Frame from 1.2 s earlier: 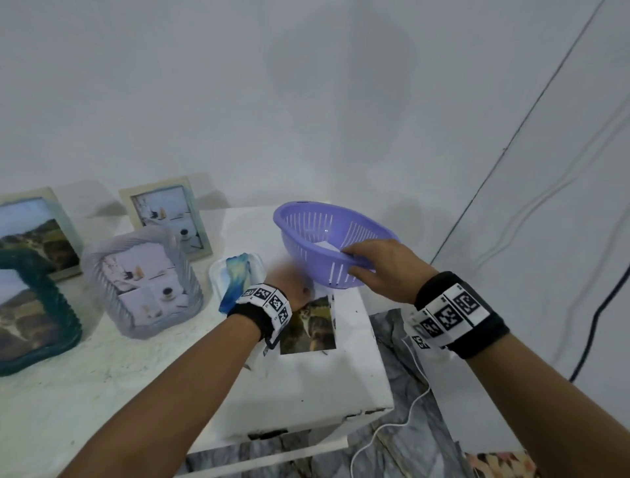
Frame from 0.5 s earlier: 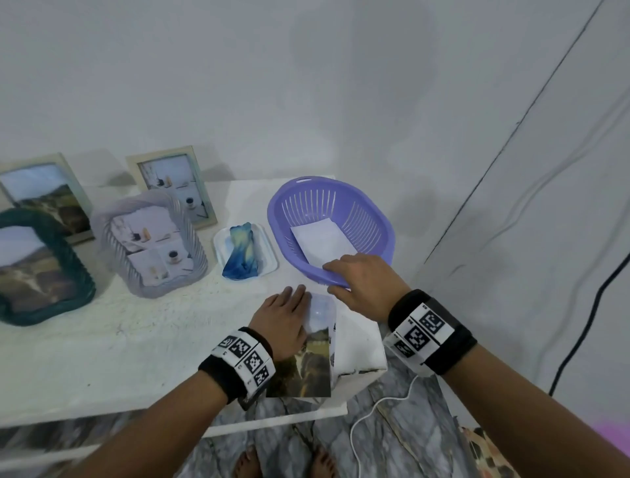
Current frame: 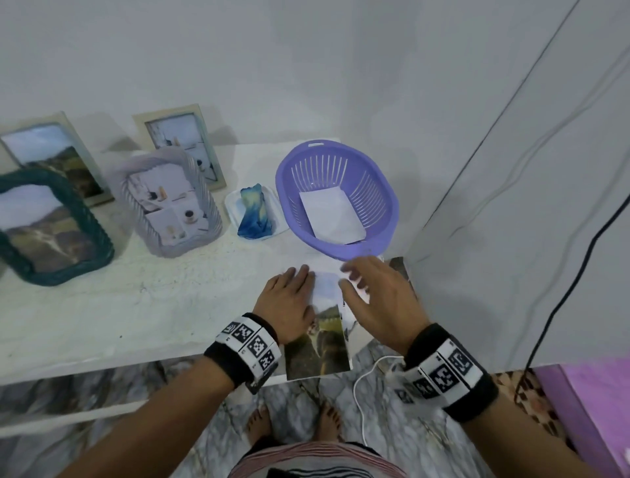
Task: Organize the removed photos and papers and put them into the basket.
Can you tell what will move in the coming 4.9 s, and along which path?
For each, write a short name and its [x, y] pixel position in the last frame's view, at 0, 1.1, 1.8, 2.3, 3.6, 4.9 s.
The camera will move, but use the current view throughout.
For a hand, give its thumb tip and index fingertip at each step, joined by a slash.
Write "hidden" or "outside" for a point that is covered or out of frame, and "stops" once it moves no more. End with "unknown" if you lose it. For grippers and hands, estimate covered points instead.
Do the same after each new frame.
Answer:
purple plastic basket: [337, 200] [337, 200] [337, 200] [337, 200] [332, 202] [326, 192]
stack of printed photos with cat picture: [319, 328] [251, 268] [256, 272] [288, 223] [318, 207] [318, 207]
left hand: [314, 304]/[312, 273] [231, 269]/[226, 242] [249, 282]/[238, 256] [242, 222]/[261, 217] [286, 217]/[277, 199] [247, 252]/[250, 249]
right hand: [344, 281]/[344, 275] [283, 279]/[279, 265] [279, 292]/[272, 282] [318, 240]/[308, 229] [367, 187]/[365, 174] [278, 259]/[273, 224]

